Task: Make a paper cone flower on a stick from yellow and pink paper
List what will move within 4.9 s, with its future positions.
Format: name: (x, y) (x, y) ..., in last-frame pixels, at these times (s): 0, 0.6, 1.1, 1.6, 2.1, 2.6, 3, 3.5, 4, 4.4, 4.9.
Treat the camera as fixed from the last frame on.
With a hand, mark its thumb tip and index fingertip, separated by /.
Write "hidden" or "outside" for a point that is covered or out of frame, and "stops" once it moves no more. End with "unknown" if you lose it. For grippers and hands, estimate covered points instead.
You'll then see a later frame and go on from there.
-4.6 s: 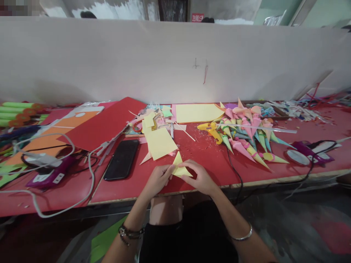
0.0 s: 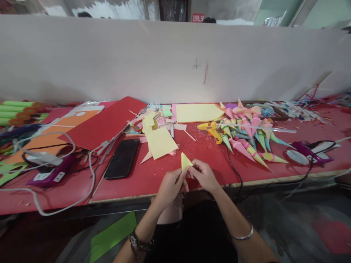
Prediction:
small folded yellow paper piece: (185, 162) (183, 165) (187, 161) (187, 162) (189, 165) (181, 137) (178, 133) stops
yellow paper sheet: (161, 142) (161, 142) (161, 142) (161, 142) (161, 142) (159, 142) (161, 138) (197, 168) (194, 165) (191, 163) (189, 162)
left hand: (187, 171)/(190, 182) (186, 172)/(185, 179) (186, 169)/(183, 179) (187, 171)/(186, 186) (188, 174)/(180, 189) (160, 158)/(161, 147) (156, 152)/(161, 146) (186, 183)/(189, 169) (188, 179)/(188, 161) (187, 172)/(187, 157) (185, 173)/(185, 157)
right hand: (187, 167)/(191, 174) (186, 170)/(190, 177) (191, 163)/(192, 172) (190, 165)/(192, 173) (188, 166)/(195, 177) (184, 136)/(187, 144) (191, 151)/(190, 141) (215, 176)/(202, 177) (201, 172)/(200, 174) (190, 163)/(193, 165) (188, 159)/(193, 162)

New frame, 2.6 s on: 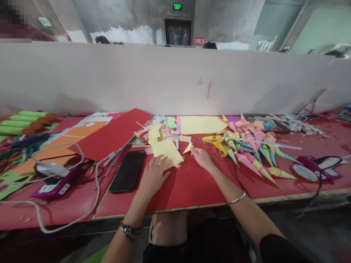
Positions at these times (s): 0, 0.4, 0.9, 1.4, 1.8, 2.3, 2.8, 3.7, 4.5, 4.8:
yellow paper sheet: (167, 153) (170, 149) (205, 181) (202, 178) (198, 176) (197, 175) stops
left hand: (167, 169)/(168, 158) (164, 164)/(169, 157) (194, 198)/(197, 182) (196, 193)/(195, 174) (195, 185)/(193, 169) (193, 186)/(192, 169) (193, 188)/(191, 169) (194, 193)/(192, 171) (193, 192)/(194, 176) (190, 194)/(194, 177)
right hand: (191, 148)/(194, 156) (199, 163)/(197, 153) (223, 190)/(210, 191) (209, 186)/(208, 188) (197, 175)/(200, 178) (195, 171)/(199, 175) (195, 169)/(200, 173) stops

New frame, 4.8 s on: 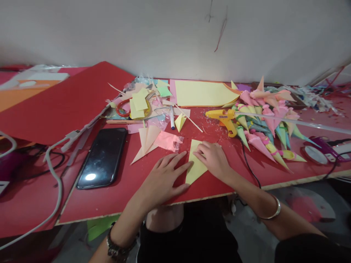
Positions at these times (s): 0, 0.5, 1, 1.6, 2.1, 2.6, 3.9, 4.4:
yellow paper sheet: (196, 162) (196, 163) (197, 163) (196, 162) (196, 163) (202, 159) (201, 159) (200, 172)
left hand: (187, 185)/(193, 164) (189, 187)/(193, 165) (190, 183)/(195, 166) (188, 184)/(195, 165) (188, 186)/(197, 162) (184, 188)/(195, 161) (183, 187)/(198, 162) (198, 197)/(205, 179)
right hand: (194, 151)/(200, 156) (194, 152)/(199, 155) (194, 152)/(199, 155) (194, 151)/(198, 153) (194, 150)/(198, 153) (198, 195)/(188, 191) (220, 168)/(213, 155) (222, 191)/(202, 180)

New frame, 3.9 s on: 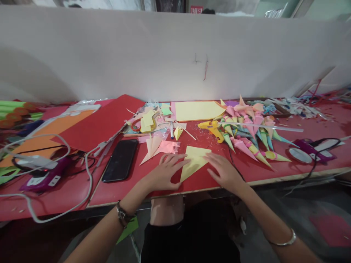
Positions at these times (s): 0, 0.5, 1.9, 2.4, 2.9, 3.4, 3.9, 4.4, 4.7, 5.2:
yellow paper sheet: (194, 161) (193, 171) (192, 171) (193, 168) (191, 170) (192, 171) (193, 171) (186, 172) (197, 177) (198, 174)
left hand: (179, 183)/(191, 162) (193, 194)/(198, 177) (179, 178)/(176, 176) (182, 188)/(193, 183) (165, 188)/(177, 181) (164, 189)/(177, 181) (163, 190)/(176, 180) (175, 185)/(176, 163) (189, 182)/(193, 173) (188, 178)/(190, 166)
right hand: (210, 168)/(204, 157) (210, 185)/(194, 176) (196, 175)/(201, 179) (196, 175)/(200, 178) (199, 176)/(193, 166) (202, 195)/(195, 181) (211, 181)/(203, 174) (198, 176)/(194, 178) (202, 165)/(196, 171) (197, 160)/(195, 157)

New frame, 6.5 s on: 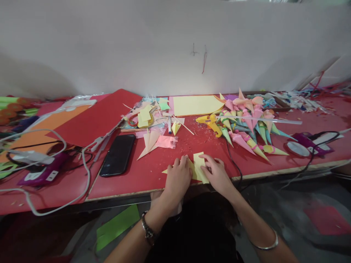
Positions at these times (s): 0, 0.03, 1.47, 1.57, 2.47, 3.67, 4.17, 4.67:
yellow paper sheet: (190, 169) (190, 170) (180, 169) (181, 168) (192, 175) (189, 164) stops
yellow paper offcut strip: (200, 167) (201, 167) (135, 107) (138, 112) (142, 116) stops
left hand: (188, 168)/(188, 156) (188, 168)/(188, 156) (136, 114)/(139, 119) (139, 116)/(138, 113) (186, 185)/(194, 178) (180, 171)/(176, 177) (178, 169)/(174, 176) (176, 171)/(182, 164)
right hand: (203, 166)/(199, 157) (204, 165)/(199, 158) (191, 171)/(185, 157) (191, 169)/(185, 158) (208, 176)/(200, 173) (198, 164)/(204, 171) (196, 160)/(202, 167) (197, 160)/(201, 166)

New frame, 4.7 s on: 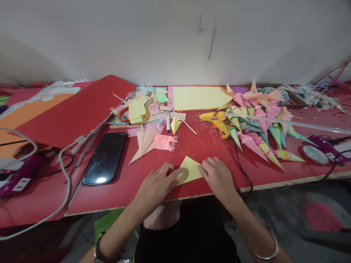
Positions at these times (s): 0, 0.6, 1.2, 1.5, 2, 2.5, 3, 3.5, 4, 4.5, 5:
yellow paper sheet: (189, 171) (191, 169) (190, 171) (191, 171) (191, 167) (191, 182) (185, 185) (181, 166) (182, 159) (185, 165) (186, 168)
left hand: (176, 179)/(182, 170) (171, 184)/(185, 171) (170, 186)/(183, 171) (170, 187)/(178, 160) (185, 177)/(184, 161) (173, 185)/(179, 185) (170, 192)/(169, 192) (174, 172)/(175, 167) (181, 168)/(182, 170) (182, 175)/(184, 171) (183, 184)/(187, 175)
right hand: (200, 165)/(204, 172) (180, 198)/(173, 186) (214, 186)/(209, 174) (221, 182)/(217, 173) (200, 174)/(196, 164) (198, 200)/(193, 171) (202, 184)/(201, 187) (195, 174)/(201, 178) (187, 169)/(185, 170) (184, 176)/(180, 172) (182, 181)/(179, 173)

